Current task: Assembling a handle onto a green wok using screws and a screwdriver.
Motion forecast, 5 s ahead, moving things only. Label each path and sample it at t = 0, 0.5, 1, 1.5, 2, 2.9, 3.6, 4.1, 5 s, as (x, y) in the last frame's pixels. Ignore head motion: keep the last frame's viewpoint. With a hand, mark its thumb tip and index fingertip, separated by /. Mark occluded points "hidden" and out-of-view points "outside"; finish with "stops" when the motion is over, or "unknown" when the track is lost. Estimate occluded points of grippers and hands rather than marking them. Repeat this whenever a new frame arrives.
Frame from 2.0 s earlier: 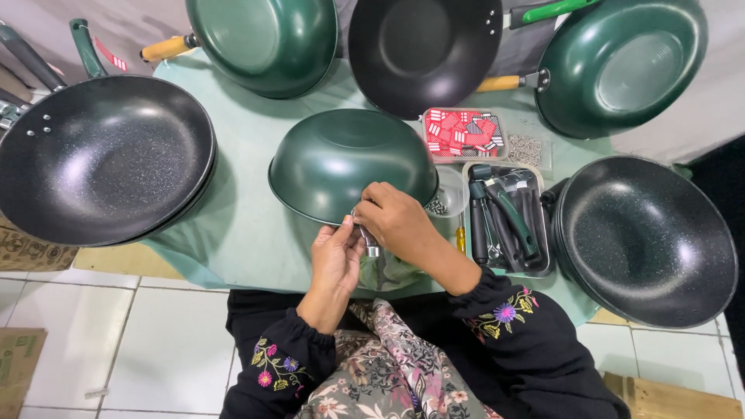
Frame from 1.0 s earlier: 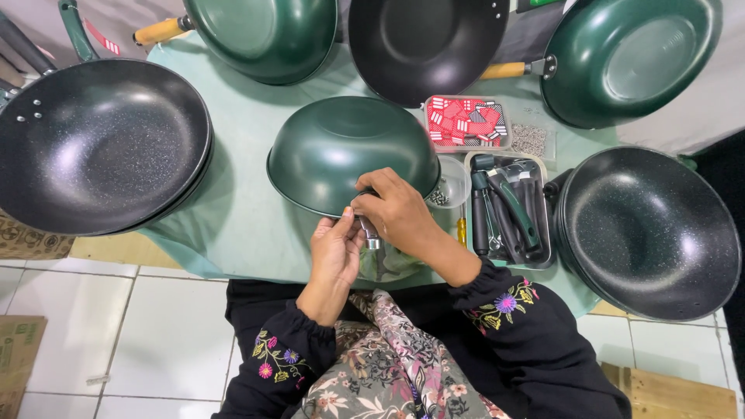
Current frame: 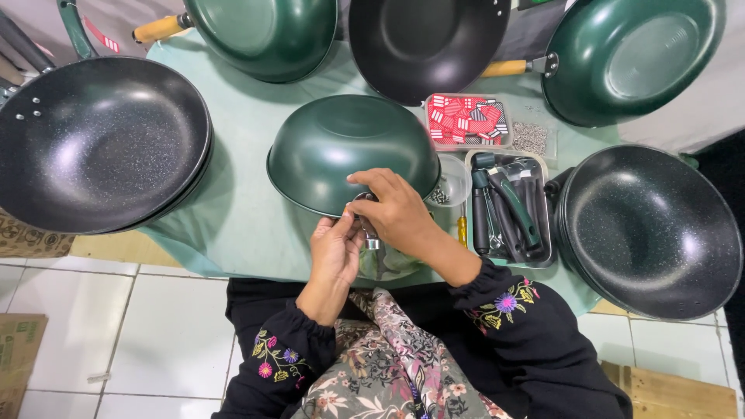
right hand: (355, 203)/(356, 208) (352, 203)/(364, 207) (365, 192)/(361, 187) (350, 205)/(357, 204) (373, 179)/(370, 176) (347, 206)/(359, 206) stops

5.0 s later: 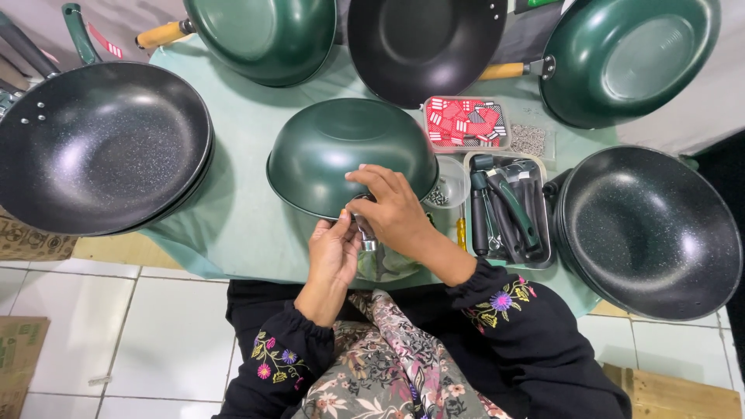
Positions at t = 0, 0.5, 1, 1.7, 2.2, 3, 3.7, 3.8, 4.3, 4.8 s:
left hand: (344, 212)/(340, 214) (344, 212)/(340, 215) (344, 212)/(340, 214) (345, 213)/(341, 216) (345, 209)/(340, 212) (346, 212)/(342, 215) (346, 211)/(340, 213) (345, 211)/(340, 213) (345, 213)/(340, 216) (331, 197)/(325, 200)
right hand: (349, 207)/(353, 209) (349, 204)/(359, 204) (353, 202)/(352, 203) (347, 207)/(358, 208) (359, 192)/(359, 190) (347, 204)/(356, 207) (360, 197)/(363, 196) (360, 197)/(363, 200) (347, 210)/(356, 210) (430, 199)/(399, 145)

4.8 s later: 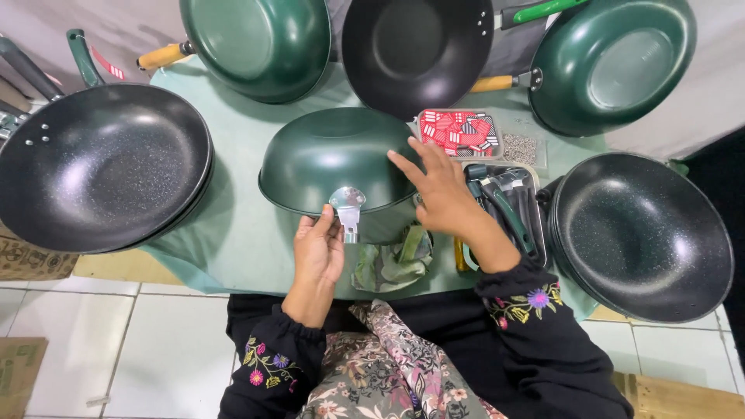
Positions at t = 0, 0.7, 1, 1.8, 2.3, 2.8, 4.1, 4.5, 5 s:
green wok with metal handle bracket: (341, 161) (324, 135) (323, 165) (328, 170) stops
yellow-handled screwdriver: (460, 251) (460, 251) (460, 251) (460, 251) (460, 251) hidden (447, 283) (419, 283) (362, 184)
green patterned cloth: (391, 262) (391, 262) (391, 262) (391, 262) (391, 262) (406, 262) (395, 258) (408, 261) (408, 261)
left hand: (327, 207)/(322, 210) (357, 111)/(357, 109) (377, 191)/(379, 179) (346, 249)/(357, 234) (383, 250)/(392, 235) (443, 270)/(441, 256) (422, 269)/(417, 248) (420, 277)/(418, 250) (328, 215)/(334, 207)
right hand: (425, 208)/(392, 156) (407, 181)/(413, 133) (367, 217)/(376, 209) (375, 213)/(389, 212) (450, 187)/(448, 187) (447, 233)/(449, 232) (431, 248)/(437, 244) (409, 248)/(415, 251) (441, 169)/(439, 153)

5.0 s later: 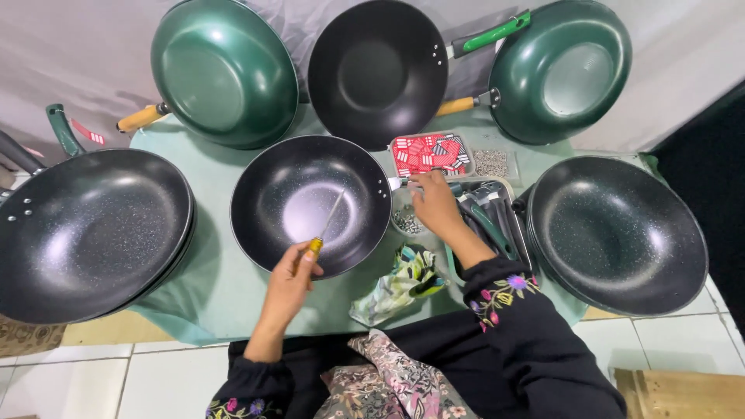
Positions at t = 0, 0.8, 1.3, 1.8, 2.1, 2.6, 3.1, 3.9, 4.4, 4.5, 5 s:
green wok with metal handle bracket: (311, 206) (312, 205) (311, 206) (310, 206) (310, 206) (311, 207) (313, 222) stops
yellow-handled screwdriver: (325, 227) (344, 196) (347, 191) (347, 191) (347, 189) (349, 189) (350, 198) stops
left hand: (309, 253)/(315, 244) (329, 217)/(329, 205) (329, 209)/(331, 199) (329, 211)/(332, 199) (325, 208)/(324, 193) (326, 209)/(325, 196) (325, 218)/(326, 205) stops
right hand: (415, 194)/(411, 179) (385, 193)/(387, 178) (385, 194)/(388, 178) (385, 193)/(387, 177) (384, 193)/(387, 177) (384, 194)/(387, 178) (387, 203)/(388, 186) stops

